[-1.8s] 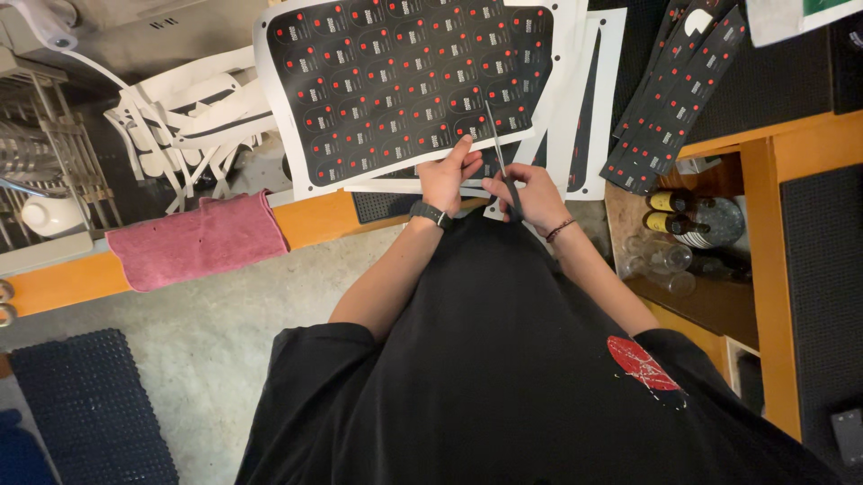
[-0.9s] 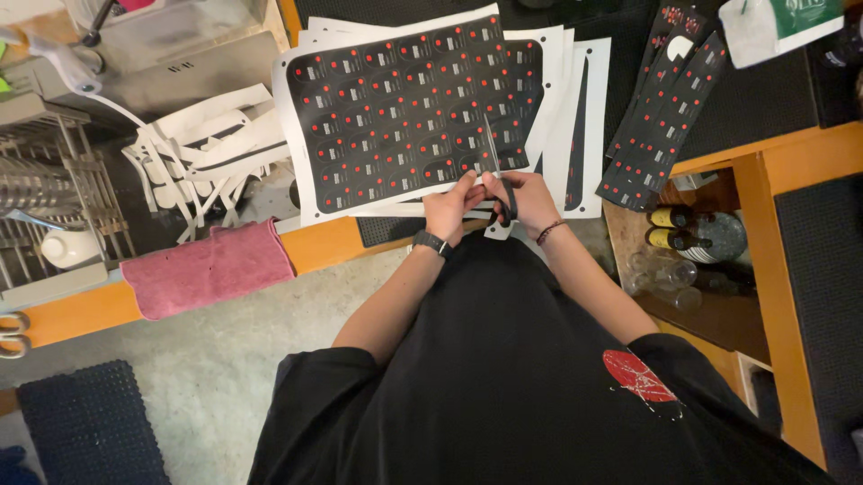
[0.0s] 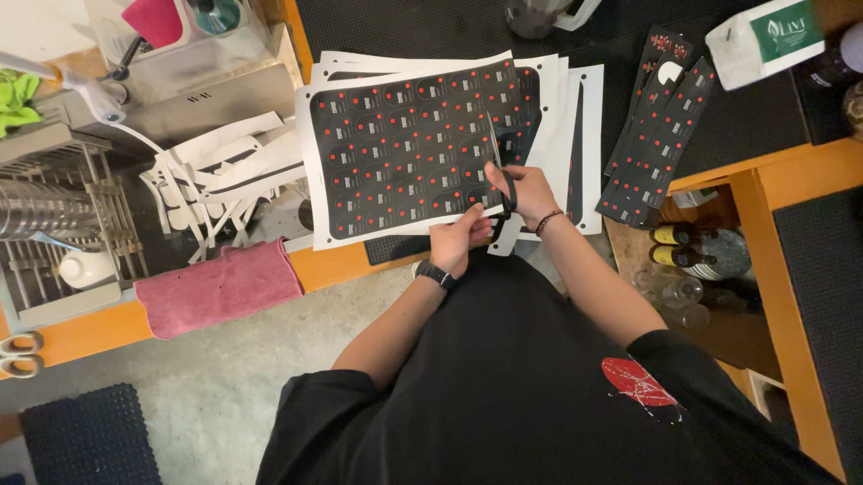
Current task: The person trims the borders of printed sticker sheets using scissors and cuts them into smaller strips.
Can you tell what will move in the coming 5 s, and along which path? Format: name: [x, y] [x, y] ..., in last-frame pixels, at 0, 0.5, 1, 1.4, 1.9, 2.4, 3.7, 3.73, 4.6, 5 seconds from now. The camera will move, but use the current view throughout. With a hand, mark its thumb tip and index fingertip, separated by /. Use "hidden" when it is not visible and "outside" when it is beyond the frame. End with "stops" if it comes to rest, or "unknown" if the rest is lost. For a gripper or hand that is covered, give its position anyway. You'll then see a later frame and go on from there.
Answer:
black-handled scissors: [500, 167] [500, 155] [505, 136] [508, 129] [507, 124] [509, 147] [494, 217] stops
left hand: [479, 206]/[478, 205] [482, 213]/[481, 212] [483, 217]/[482, 218] [484, 220]/[483, 220] [481, 217]/[479, 216] [450, 192]/[445, 191] [463, 193]/[456, 189] [464, 193]/[456, 189] [464, 195]/[457, 190] [467, 199]/[460, 196]
right hand: [490, 167]/[489, 185] [489, 155]/[489, 168] [490, 136]/[492, 154] [492, 126]/[495, 143] [488, 134]/[493, 141] [495, 167]/[501, 170] [483, 229]/[485, 239] [483, 229]/[485, 239] [483, 230]/[488, 242] [483, 222]/[488, 239]

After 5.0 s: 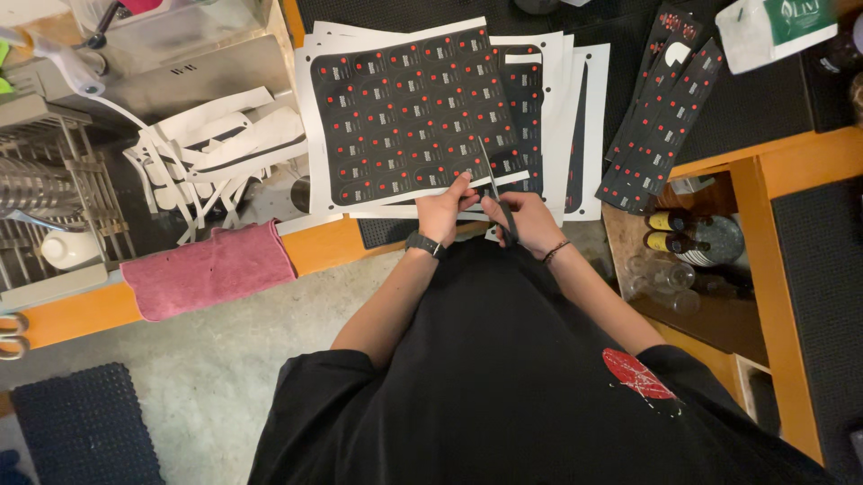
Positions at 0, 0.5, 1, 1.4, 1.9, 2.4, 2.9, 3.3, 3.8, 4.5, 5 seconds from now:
black-handled scissors: [495, 193] [501, 178] [504, 161] [506, 154] [509, 137] [513, 126] [524, 113] [526, 110] [503, 126] [519, 218] [490, 193]
black sticker sheet with red dots and white border: [407, 119] [421, 124] [423, 126] [425, 133] [429, 137] [432, 139] [435, 136] [436, 140] [418, 137] [409, 104] [421, 112]
left hand: [466, 177]/[460, 174] [476, 184]/[473, 181] [482, 188]/[479, 186] [486, 194]/[483, 193] [489, 203]/[486, 201] [492, 207]/[488, 204] [496, 214]/[491, 212] [496, 217]/[491, 215] [485, 195]/[481, 198] [450, 158]/[442, 149] [465, 166]/[457, 156]
right hand: [483, 200]/[488, 218] [488, 179]/[488, 200] [495, 159]/[492, 181] [495, 153]/[490, 171] [496, 140]/[491, 158] [498, 127]/[497, 149] [508, 111]/[506, 131] [512, 106]/[509, 124] [486, 156]/[490, 137] [507, 228]/[507, 231] [479, 210]/[480, 213]

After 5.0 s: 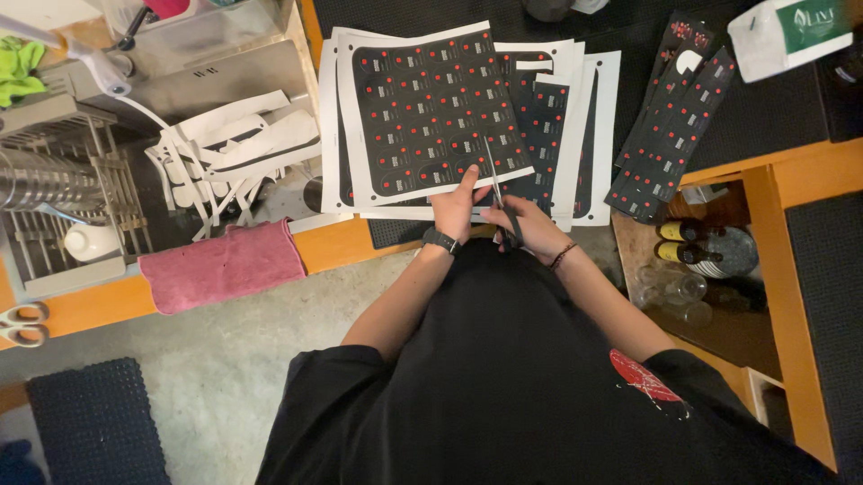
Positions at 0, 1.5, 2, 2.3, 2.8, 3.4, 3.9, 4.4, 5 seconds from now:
black-handled scissors: [498, 195] [504, 176] [505, 160] [505, 150] [506, 137] [511, 115] [515, 109] [514, 137] [531, 230]
black sticker sheet with red dots and white border: [431, 115] [444, 124] [447, 132] [448, 136] [446, 139] [444, 142] [443, 143] [445, 130] [435, 100]
left hand: [474, 168]/[466, 158] [485, 182]/[482, 177] [488, 191]/[486, 184] [491, 196]/[489, 193] [490, 199]/[489, 195] [494, 207]/[492, 201] [493, 203]/[489, 195] [451, 183]/[442, 174] [457, 158]/[447, 147]
right hand: [487, 211]/[488, 215] [491, 175]/[489, 196] [494, 157]/[492, 177] [495, 151]/[491, 169] [493, 135]/[491, 154] [497, 107]/[494, 128] [497, 111]/[499, 123] [498, 152]/[498, 146] [524, 242]/[518, 254]

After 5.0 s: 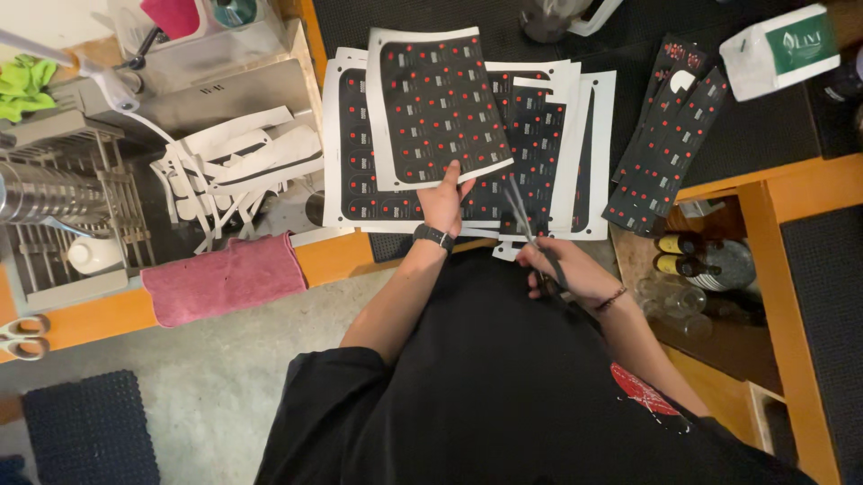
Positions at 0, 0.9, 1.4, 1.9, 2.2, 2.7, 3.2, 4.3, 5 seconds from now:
black-handled scissors: [530, 236] [496, 206] [499, 193] [500, 180] [502, 171] [504, 162] [509, 145] [521, 117] [514, 147]
black sticker sheet with red dots and white border: [437, 109] [448, 113] [459, 123] [458, 127] [464, 129] [464, 135] [464, 143] [466, 144] [460, 124]
left hand: [457, 165]/[448, 155] [474, 177]/[466, 165] [480, 187]/[475, 178] [486, 191]/[481, 179] [486, 194]/[482, 180] [489, 200]/[484, 187] [493, 210]/[487, 196] [499, 223]/[492, 209] [453, 188]/[447, 176]
right hand: [523, 247]/[518, 260] [482, 217]/[485, 227] [487, 196]/[488, 215] [492, 177]/[488, 197] [493, 168]/[489, 192] [492, 157]/[488, 179] [496, 143]/[495, 164] [506, 112]/[502, 131] [498, 161]/[498, 162]

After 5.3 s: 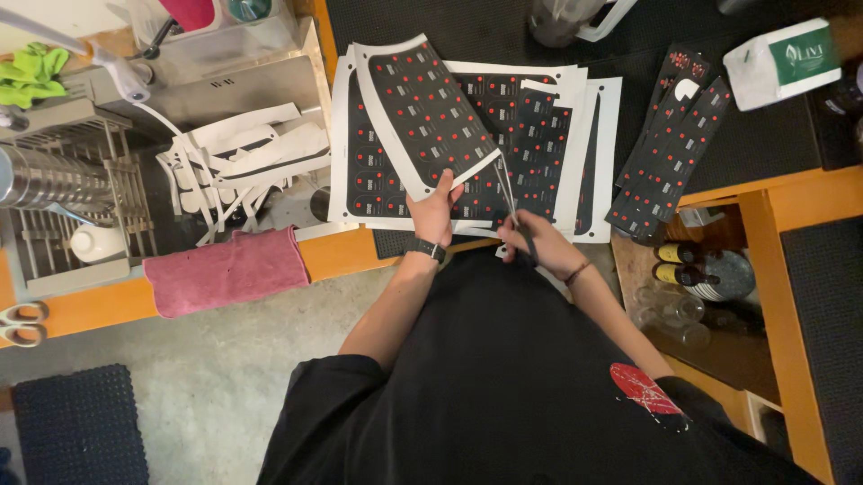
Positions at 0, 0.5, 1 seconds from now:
black-handled scissors: [514, 216] [490, 203] [490, 198]
black sticker sheet with red dots and white border: [422, 116] [440, 96] [446, 99]
right hand: [500, 227]/[502, 229] [478, 227]/[486, 227] [478, 223]/[484, 223]

